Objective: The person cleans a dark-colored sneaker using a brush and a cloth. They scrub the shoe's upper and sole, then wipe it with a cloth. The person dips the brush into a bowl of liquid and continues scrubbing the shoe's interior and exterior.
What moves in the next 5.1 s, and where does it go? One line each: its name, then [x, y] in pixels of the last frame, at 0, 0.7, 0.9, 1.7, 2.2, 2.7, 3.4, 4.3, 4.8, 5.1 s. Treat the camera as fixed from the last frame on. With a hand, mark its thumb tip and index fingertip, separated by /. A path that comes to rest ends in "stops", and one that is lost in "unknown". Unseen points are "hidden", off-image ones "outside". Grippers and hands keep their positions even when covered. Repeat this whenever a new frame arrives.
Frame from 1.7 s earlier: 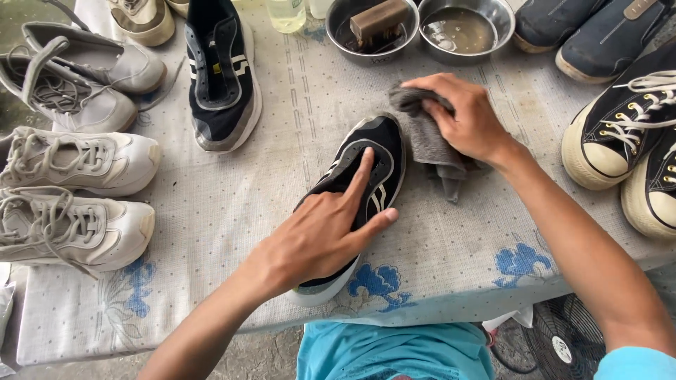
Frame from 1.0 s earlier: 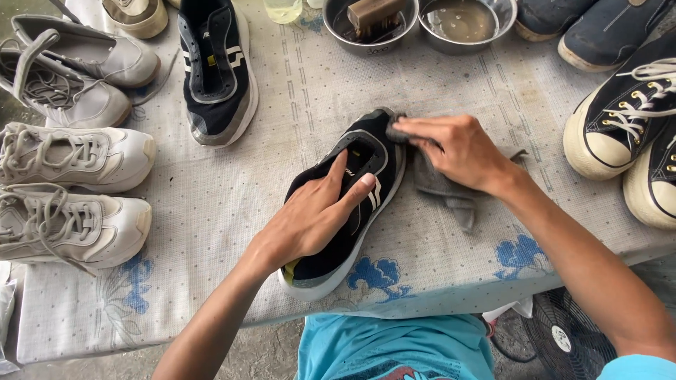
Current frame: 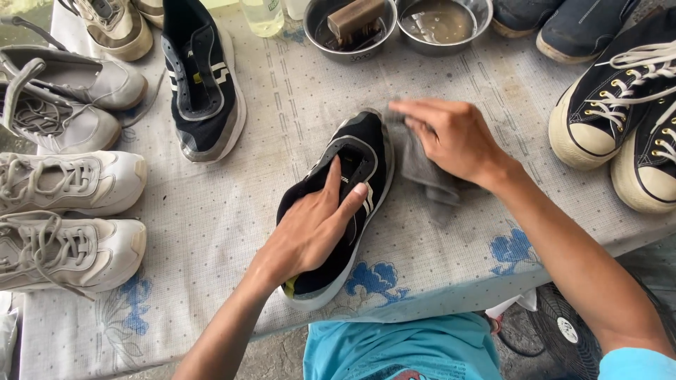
black and gray laceless sneaker: [337, 208] [337, 207] [343, 207] [336, 208] [357, 203] [356, 200] [370, 181] [376, 174] [373, 175] [371, 180]
gray cleaning cloth: [425, 169] [441, 245] [431, 218] [429, 282] [441, 198] [405, 269] [403, 249] [429, 284] [406, 264] [466, 255]
left hand: [367, 186]/[333, 162] [367, 224]/[342, 154] [363, 216]/[367, 154] [339, 205]/[361, 162] [356, 185]/[376, 139] [348, 186]/[365, 137] [358, 163]/[366, 117] [361, 161]/[391, 136] [362, 161]/[397, 147] [364, 161]/[397, 142]
right hand: [404, 125]/[390, 116] [403, 201]/[387, 189] [419, 173]/[407, 152] [394, 229]/[374, 207] [423, 149]/[411, 129] [380, 229]/[368, 208] [383, 206]/[371, 188] [371, 295]/[349, 274] [364, 291]/[337, 279] [425, 266]/[392, 268]

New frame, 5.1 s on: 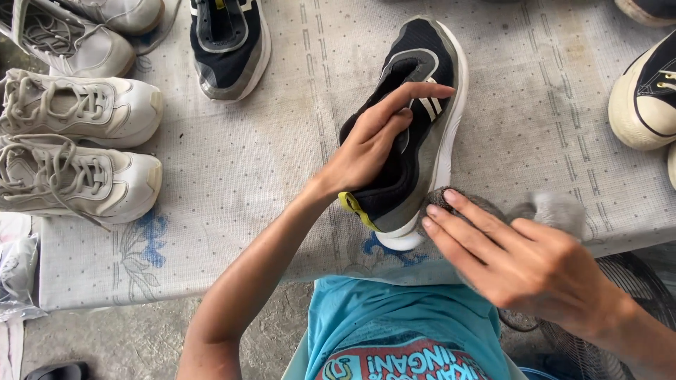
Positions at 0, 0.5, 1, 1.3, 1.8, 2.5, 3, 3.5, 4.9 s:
black and gray laceless sneaker: [410, 135] [406, 140] [410, 132] [405, 136] [396, 121] [402, 120] [399, 119] [398, 123] [393, 152]
gray cleaning cloth: [507, 227] [506, 195] [459, 211] [454, 223] [440, 207] [433, 221] [456, 185] [465, 168] [492, 134]
left hand: [407, 112]/[447, 93] [407, 111]/[444, 87] [410, 115]/[445, 91] [407, 110]/[432, 73] [398, 258]/[404, 106] [385, 229]/[416, 109] [385, 233]/[395, 99] [389, 230]/[401, 106] [356, 278]/[398, 145]
right hand: [457, 233]/[422, 232] [479, 184]/[434, 191] [425, 231]/[399, 229] [441, 199]/[413, 194] [425, 164]/[414, 151] [416, 158]/[415, 149] [420, 135]/[416, 127] [432, 105]/[425, 97] [452, 98]/[444, 92]

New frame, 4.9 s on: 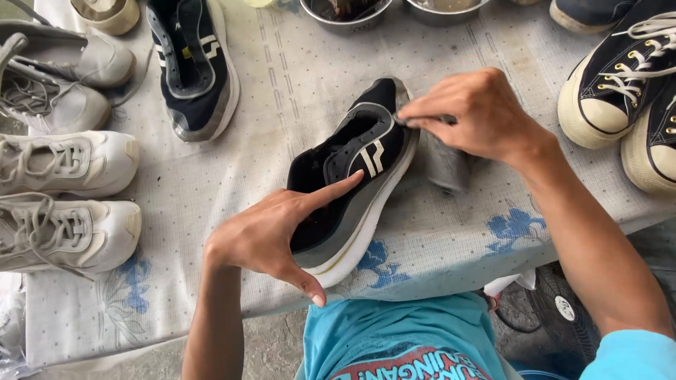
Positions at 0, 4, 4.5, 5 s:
black and gray laceless sneaker: [354, 182] [364, 171] [358, 178] [400, 157]
gray cleaning cloth: [444, 156] [498, 154] stops
wooden scrub brush: [349, 6] hidden hidden outside
left hand: [327, 307]/[360, 173] [393, 280]/[396, 203] [326, 256]/[321, 188] [323, 154]/[331, 88]

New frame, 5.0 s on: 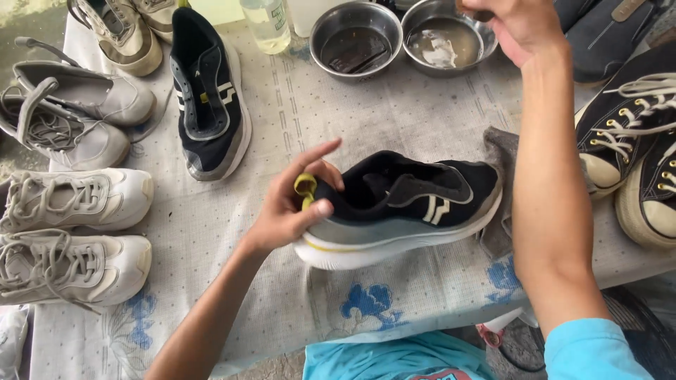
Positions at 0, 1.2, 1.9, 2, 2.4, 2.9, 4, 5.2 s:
black and gray laceless sneaker: [399, 209] [387, 205] [389, 214] [389, 213] [388, 213] [388, 211] [397, 210] [374, 200]
wooden scrub brush: [472, 8] [442, 24] [455, 12] [457, 12] [454, 14] [454, 15] [452, 21] outside
left hand: [327, 206]/[336, 143] [324, 257]/[349, 215] [334, 267]/[361, 228] [332, 261]/[362, 229] [316, 248]/[348, 227] [322, 240]/[340, 224] [351, 274]/[362, 234] [302, 210]/[324, 209]
right hand: [465, 3]/outside [417, 38]/outside [437, 5]/outside [439, 3]/[461, 3] [437, 9]/outside [435, 9]/[458, 0] [429, 20]/outside outside

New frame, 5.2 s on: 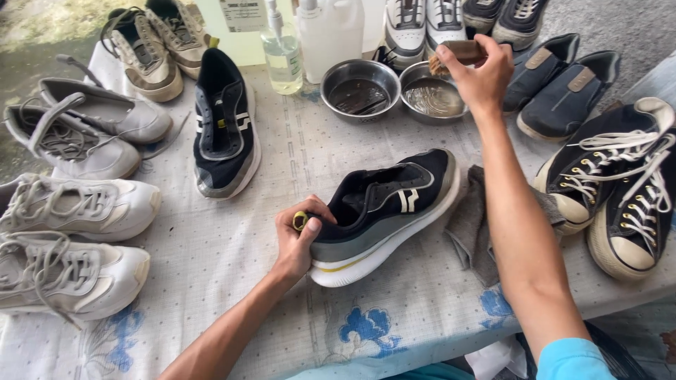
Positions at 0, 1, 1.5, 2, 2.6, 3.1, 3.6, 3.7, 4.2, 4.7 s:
black and gray laceless sneaker: [382, 216] [393, 224] [369, 202] [377, 213] [381, 213] [379, 214] [380, 213] stops
wooden scrub brush: [456, 54] [466, 44] [453, 64] [448, 66] [455, 66] [453, 66] [460, 54] [454, 68] [452, 67] [454, 62]
left hand: [317, 219]/[333, 225] [306, 223]/[313, 191] [304, 208]/[296, 189] [341, 227]/[338, 213] [349, 226]/[358, 226] [346, 232]/[363, 220] [331, 223]/[345, 225] [330, 220]/[346, 223] [326, 215]/[335, 215] [340, 225]/[352, 222]
right hand: [442, 50]/[472, 40] [446, 42]/[475, 28] [438, 56]/[456, 48] [446, 51]/[450, 58] [453, 45]/[460, 52] [438, 59]/[458, 50] [443, 53]/[472, 37] [431, 69]/[463, 52] [433, 68]/[460, 53] [432, 62]/[464, 48]

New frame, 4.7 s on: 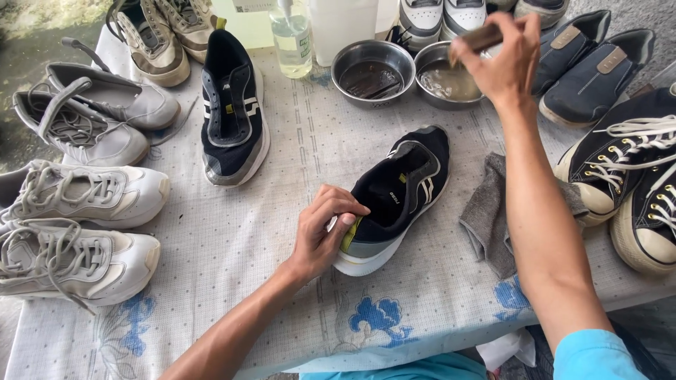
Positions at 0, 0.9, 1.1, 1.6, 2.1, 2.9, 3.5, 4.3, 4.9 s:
wooden scrub brush: [475, 42] [476, 45] [474, 47] [479, 43] [478, 36] [481, 44] [487, 37] [485, 38] [493, 28]
left hand: [353, 217]/[365, 213] [348, 211]/[360, 213] [345, 207]/[355, 209] [347, 204]/[360, 208] [329, 192]/[347, 197] [317, 186]/[341, 196] [312, 191]/[338, 199] [352, 220]/[355, 212] [381, 239]/[381, 223]
right hand: [451, 42]/[486, 26] [453, 39]/[490, 30] [453, 51]/[489, 30] [460, 41]/[489, 28] [457, 34]/[492, 12] [461, 40]/[493, 27] [478, 24]/[494, 20] [467, 33]/[493, 19] [472, 23]/[504, 9]

